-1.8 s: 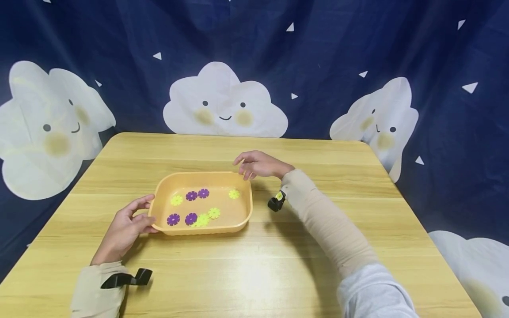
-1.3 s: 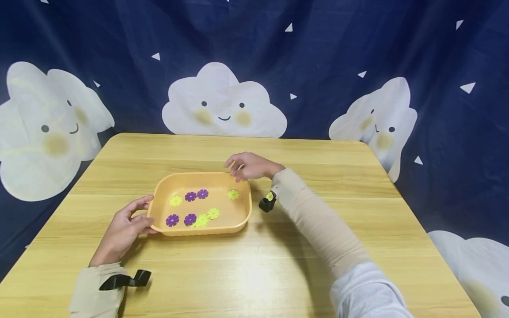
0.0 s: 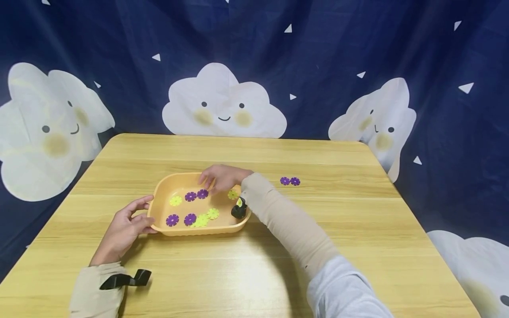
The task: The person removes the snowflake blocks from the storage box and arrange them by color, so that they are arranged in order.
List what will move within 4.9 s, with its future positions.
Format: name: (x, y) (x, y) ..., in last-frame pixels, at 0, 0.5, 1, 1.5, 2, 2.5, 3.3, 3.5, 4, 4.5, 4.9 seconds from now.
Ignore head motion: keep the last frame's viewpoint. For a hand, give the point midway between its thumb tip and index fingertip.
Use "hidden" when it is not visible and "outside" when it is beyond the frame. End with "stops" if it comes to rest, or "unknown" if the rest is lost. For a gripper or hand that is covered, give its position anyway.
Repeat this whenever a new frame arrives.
purple snowflake block: (202, 193) (202, 193) (204, 197) (206, 197) (207, 202) (208, 203) (211, 200) (210, 198) (211, 191) (215, 185) (222, 180)
right hand: (202, 190) (200, 195) (203, 198) (203, 200) (207, 204) (206, 206) (210, 202) (209, 201) (207, 195) (212, 188) (219, 183)

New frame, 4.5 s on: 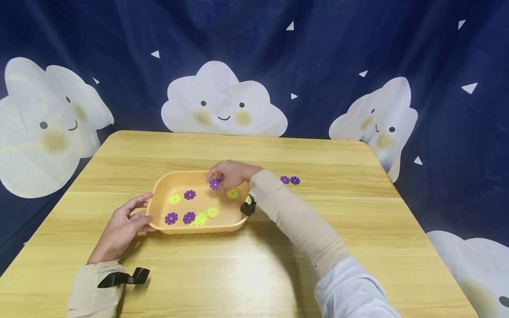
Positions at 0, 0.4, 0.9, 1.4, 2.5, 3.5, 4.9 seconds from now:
purple snowflake block: (215, 184) (222, 179) (232, 175) (246, 172) (279, 170) (298, 173) (304, 178)
right hand: (212, 187) (219, 182) (230, 177) (243, 175) (278, 172) (297, 176) (303, 179)

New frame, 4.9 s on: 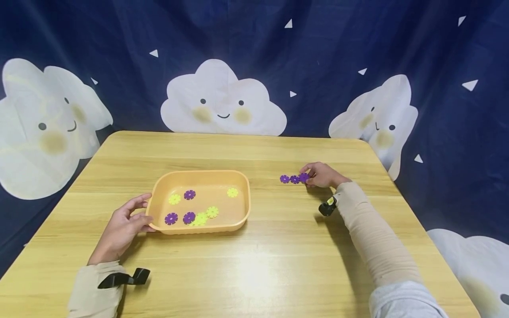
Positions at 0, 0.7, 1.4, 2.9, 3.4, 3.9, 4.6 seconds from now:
right hand: (303, 178) (303, 181) (303, 181) (274, 171) (262, 169) (247, 165) (219, 176)

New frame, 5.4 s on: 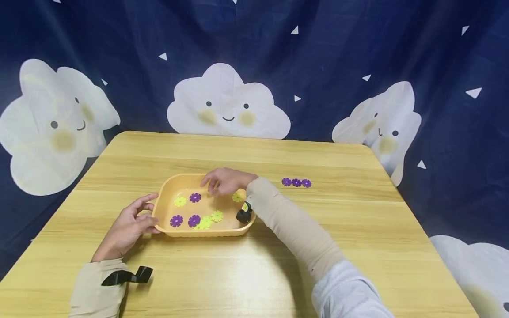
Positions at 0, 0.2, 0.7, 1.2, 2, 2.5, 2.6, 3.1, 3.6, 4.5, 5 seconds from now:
purple snowflake block: (195, 198) (195, 198) (196, 199) (198, 203) (199, 206) (201, 206) (202, 205) (203, 197) (207, 192) (225, 183) (241, 177)
right hand: (204, 192) (200, 194) (195, 198) (197, 204) (197, 209) (199, 206) (199, 205) (200, 200) (203, 195) (222, 185) (239, 178)

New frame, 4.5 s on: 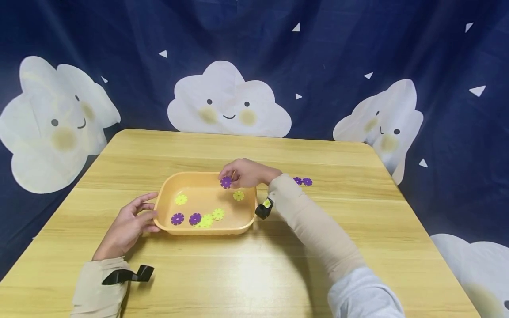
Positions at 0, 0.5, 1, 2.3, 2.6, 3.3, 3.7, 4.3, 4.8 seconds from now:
purple snowflake block: (226, 182) (242, 175) (265, 172) (304, 176) (308, 177) (315, 179) stops
right hand: (223, 184) (240, 176) (263, 174) (302, 177) (306, 178) (315, 179) (317, 180) stops

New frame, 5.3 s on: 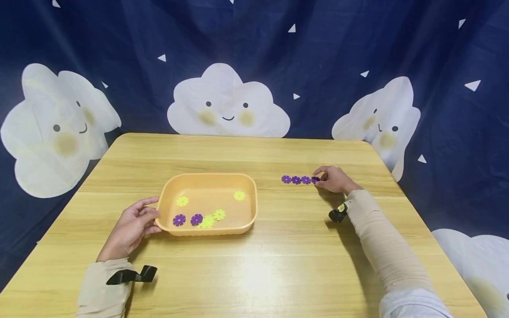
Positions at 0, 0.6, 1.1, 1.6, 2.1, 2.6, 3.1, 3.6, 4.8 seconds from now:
right hand: (314, 180) (297, 175) (279, 174) (262, 173) (245, 177) (228, 181) (215, 193) (204, 201) (191, 214)

